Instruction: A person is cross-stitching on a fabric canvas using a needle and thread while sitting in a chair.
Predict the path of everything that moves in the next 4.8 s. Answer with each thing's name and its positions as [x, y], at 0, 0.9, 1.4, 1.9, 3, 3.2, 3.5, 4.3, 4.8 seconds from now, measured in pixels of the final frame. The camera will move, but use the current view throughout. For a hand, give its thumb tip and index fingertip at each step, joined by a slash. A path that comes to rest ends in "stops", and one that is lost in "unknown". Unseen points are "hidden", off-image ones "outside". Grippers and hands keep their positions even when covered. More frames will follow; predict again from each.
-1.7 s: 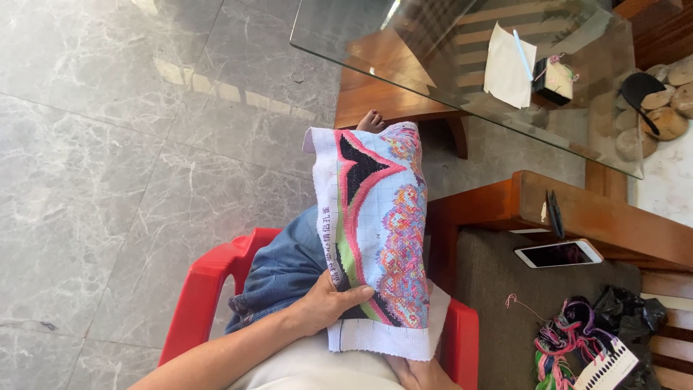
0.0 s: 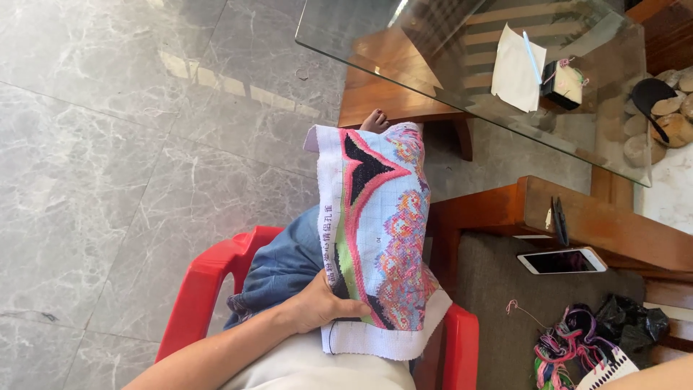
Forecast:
needle with black thread: hidden [504, 224] [566, 204] hidden [385, 301] stops
right hand: outside/[685, 232] [509, 219]/[507, 222] [578, 197]/[577, 203] [682, 189]/[675, 188] [394, 305]/[388, 304] [392, 304]/[388, 305] [386, 302]/[379, 290] [392, 307]/[388, 294] [397, 308]/[386, 298]

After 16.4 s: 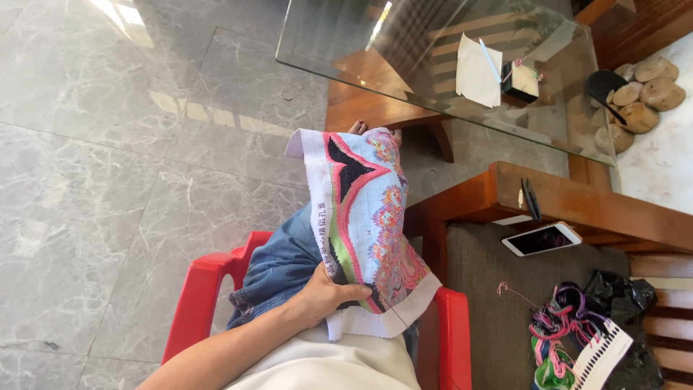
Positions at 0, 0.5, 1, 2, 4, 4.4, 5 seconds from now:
needle with black thread: hidden [523, 308] [373, 286] [371, 284] hidden hidden [395, 272]

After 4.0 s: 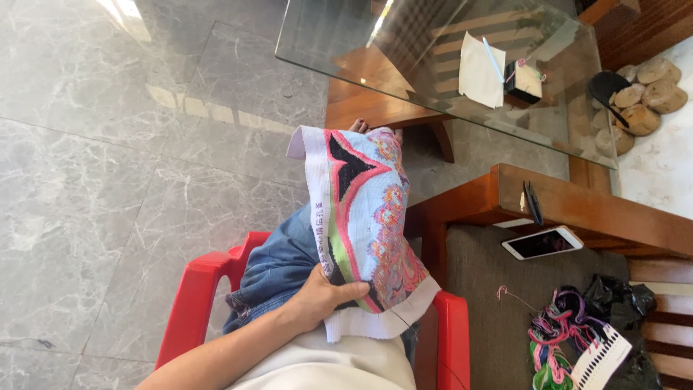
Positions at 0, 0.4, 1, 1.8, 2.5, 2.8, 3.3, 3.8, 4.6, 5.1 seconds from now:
needle with black thread: hidden hidden [395, 275] [367, 291] stops
left hand: [368, 287]/[369, 265] [365, 291]/[368, 270] [363, 295]/[367, 273] [363, 296]/[365, 278] [362, 297]/[366, 281] [362, 296]/[366, 277] [364, 298]/[366, 284] [364, 297]/[366, 281] [360, 293]/[370, 280] [362, 295]/[373, 282]

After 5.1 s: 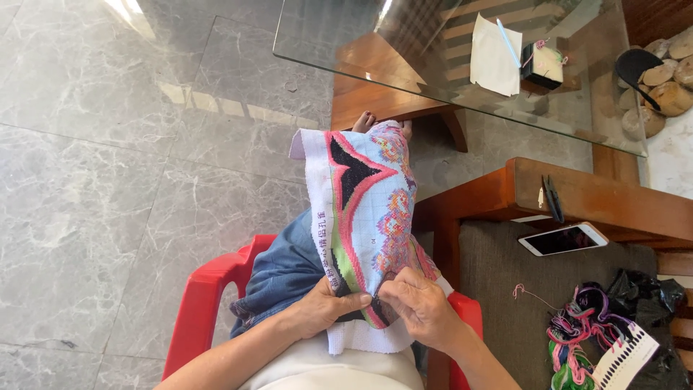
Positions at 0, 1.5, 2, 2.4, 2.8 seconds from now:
left hand: [370, 298]/[382, 284] [376, 310]/[382, 289] [373, 303]/[376, 276] [387, 306]/[389, 276] [374, 308]/[374, 288]

